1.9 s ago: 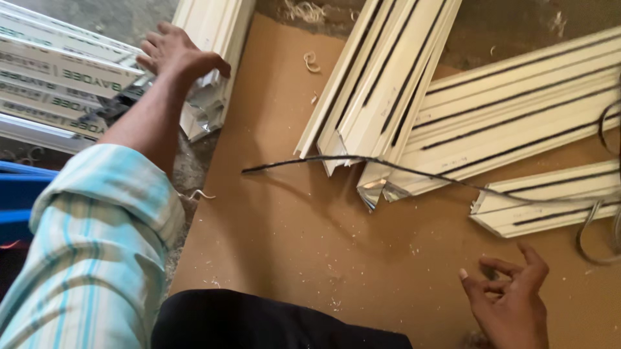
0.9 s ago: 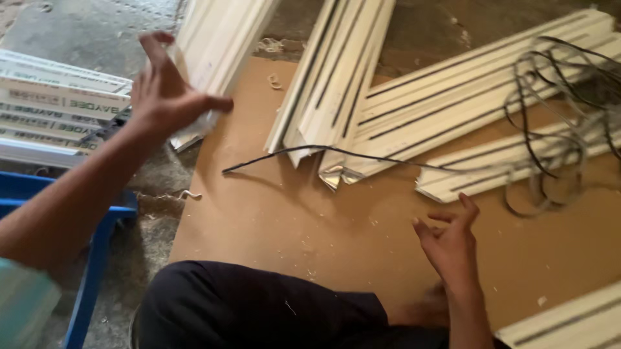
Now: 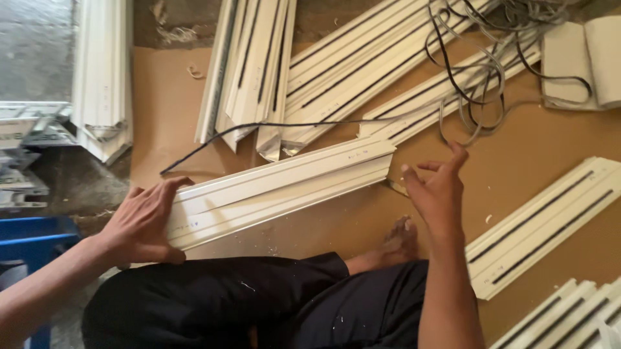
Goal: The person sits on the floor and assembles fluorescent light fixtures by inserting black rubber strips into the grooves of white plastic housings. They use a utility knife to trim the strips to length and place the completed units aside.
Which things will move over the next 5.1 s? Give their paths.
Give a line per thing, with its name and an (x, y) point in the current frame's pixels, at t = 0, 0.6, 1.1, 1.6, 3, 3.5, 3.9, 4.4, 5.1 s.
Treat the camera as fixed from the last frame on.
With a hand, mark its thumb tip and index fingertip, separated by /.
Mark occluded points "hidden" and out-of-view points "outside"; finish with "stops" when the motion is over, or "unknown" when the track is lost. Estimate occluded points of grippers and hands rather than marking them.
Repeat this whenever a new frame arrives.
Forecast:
white plastic housing with pointed ends: (267, 198) (260, 210) (277, 215) (281, 215) (259, 223) stops
long black rubber strip: (281, 124) (281, 124) (281, 124) (281, 124) (281, 124) (281, 124) (284, 124) (288, 126) (345, 204)
left hand: (180, 255)/(187, 180) (169, 263)/(186, 199) (183, 251)/(210, 192) (193, 251)/(208, 191) (222, 209)/(216, 201) (157, 167)/(142, 144) (187, 171)/(185, 152) (208, 158)/(218, 155) (291, 241)/(291, 236)
right hand: (406, 168)/(451, 142) (399, 169)/(440, 139) (397, 167)/(439, 138) (399, 160)/(442, 133) (416, 220)/(459, 177) (361, 222)/(390, 177) (348, 226)/(368, 178) (343, 215)/(370, 170) (293, 245)/(296, 231)

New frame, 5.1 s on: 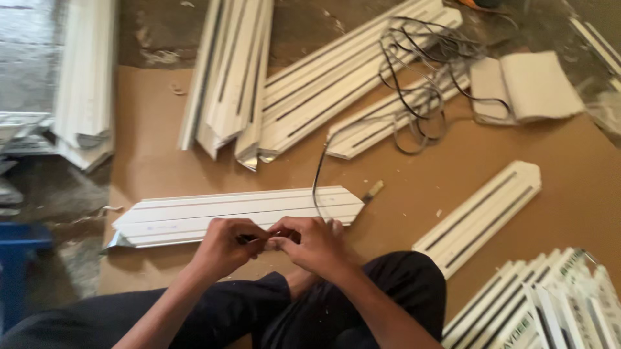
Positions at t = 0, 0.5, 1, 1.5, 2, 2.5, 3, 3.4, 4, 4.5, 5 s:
long black rubber strip: (316, 199) (313, 199) (318, 198) (307, 214) (287, 199) (307, 192) (303, 193) (289, 191) (273, 204) (276, 201) (269, 202)
left hand: (268, 242)/(268, 238) (257, 247)/(260, 241) (234, 226)/(241, 220) (203, 211)/(204, 208) (194, 208)/(196, 204) (214, 207)/(214, 203) (212, 201)/(207, 195) (182, 192)/(184, 193) (147, 213)/(139, 209) (144, 214)/(132, 213) (139, 216)/(133, 212)
right hand: (270, 244)/(273, 232) (274, 244)/(272, 238) (284, 237)/(282, 231) (380, 219)/(381, 216) (366, 204)/(369, 197) (376, 201)/(377, 196) (373, 193)/(374, 189) (362, 192)/(364, 186) (355, 199)/(356, 195) (362, 198)/(364, 194) (357, 202)/(360, 196)

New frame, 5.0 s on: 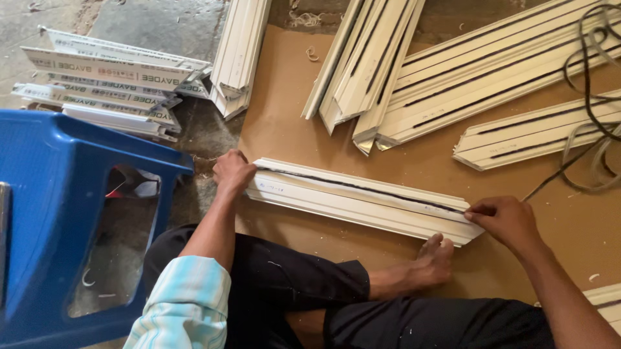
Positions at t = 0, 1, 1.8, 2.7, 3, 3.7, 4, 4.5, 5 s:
long black rubber strip: (369, 189) (369, 189) (397, 168) (415, 193) (390, 216) (371, 192) (372, 192) stops
left hand: (252, 165)/(248, 161) (258, 163)/(259, 160) (358, 218)/(363, 208) (370, 227)/(376, 221) (340, 199)/(341, 196) (282, 169)/(282, 168) (279, 169)/(278, 167) stops
right hand: (466, 216)/(471, 210) (481, 223)/(474, 216) (381, 233)/(384, 187) (389, 229)/(398, 233) (409, 222)/(416, 223) (442, 212)/(446, 213) (444, 210)/(448, 209) (447, 207)/(451, 207) (446, 208)/(455, 205)

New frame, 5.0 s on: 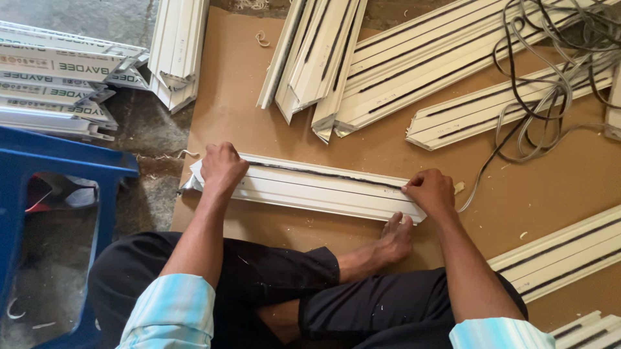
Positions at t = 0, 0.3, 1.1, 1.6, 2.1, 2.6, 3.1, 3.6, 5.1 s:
long black rubber strip: (335, 174) (330, 177) (332, 177) (332, 176) (330, 176) (329, 189) (333, 176) (321, 209) (297, 180)
left hand: (240, 159)/(237, 156) (236, 159)/(236, 156) (232, 161)/(234, 159) (233, 160)/(234, 158) (233, 160)/(232, 157) (232, 159)/(232, 157) (254, 165)/(250, 160) (311, 218)/(318, 206) (261, 194)/(266, 196)
right hand: (402, 188)/(409, 185) (399, 188)/(407, 185) (406, 189)/(408, 186) (409, 187)/(409, 184) (410, 186)/(409, 182) (402, 180)/(407, 177) (380, 183)/(398, 184) (328, 208)/(354, 208) (472, 196)/(481, 173)

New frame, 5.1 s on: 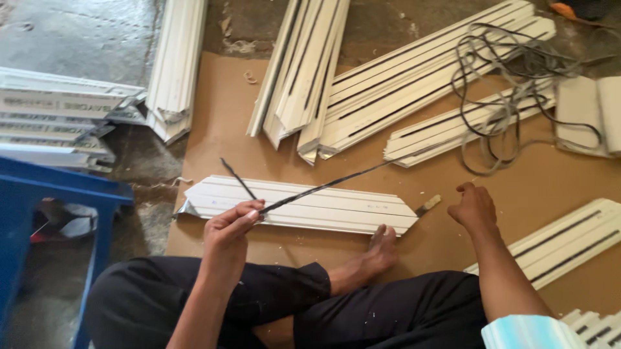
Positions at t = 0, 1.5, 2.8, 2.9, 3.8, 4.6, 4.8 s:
long black rubber strip: (286, 201) (280, 206) (298, 205) (302, 204) (320, 225) (329, 231) (331, 231)
small utility knife blade: (428, 206) (422, 225) (427, 167) (401, 173) (319, 235) (320, 242) (314, 234)
left hand: (253, 216)/(257, 218) (238, 219)/(244, 218) (277, 214)/(280, 217) (281, 213)/(285, 216) (311, 232)/(309, 229) (317, 239)/(316, 237) (317, 238)/(318, 239)
right hand: (453, 210)/(459, 189) (434, 226)/(434, 205) (440, 188)/(446, 180) (418, 194)/(420, 184) (333, 250)/(329, 245) (325, 241)/(326, 243) (326, 248)/(328, 237)

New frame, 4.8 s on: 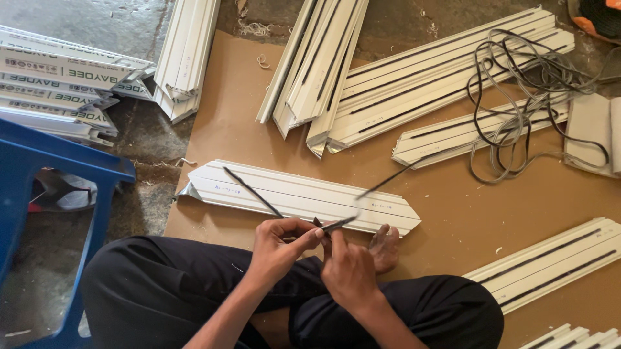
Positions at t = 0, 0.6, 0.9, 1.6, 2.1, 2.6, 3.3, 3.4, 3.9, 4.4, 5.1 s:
long black rubber strip: (332, 226) (337, 222) (333, 221) (334, 218) (337, 225) (331, 223) (330, 220) (281, 205) (301, 207) (314, 216) (343, 230)
small utility knife blade: (321, 229) (326, 231) (327, 229) (323, 228) (327, 234) (332, 236) (385, 217) (475, 248) (390, 215) (339, 228) (443, 207)
left hand: (319, 232)/(319, 233) (316, 228)/(318, 231) (316, 228)/(318, 231) (320, 234)/(324, 235) (322, 238)/(321, 234) (329, 245)/(331, 249) (319, 231)/(316, 242) (271, 213)/(271, 229) (295, 223)/(293, 238) (317, 237)/(326, 237) (318, 242)/(313, 253)
right hand: (326, 242)/(328, 232) (328, 244)/(340, 229) (328, 244)/(339, 220) (336, 249)/(326, 216) (333, 244)/(327, 227) (337, 245)/(333, 237) (388, 233)/(406, 223) (495, 211)/(491, 229) (384, 219)/(372, 224) (317, 241)/(316, 224) (418, 210)/(420, 208)

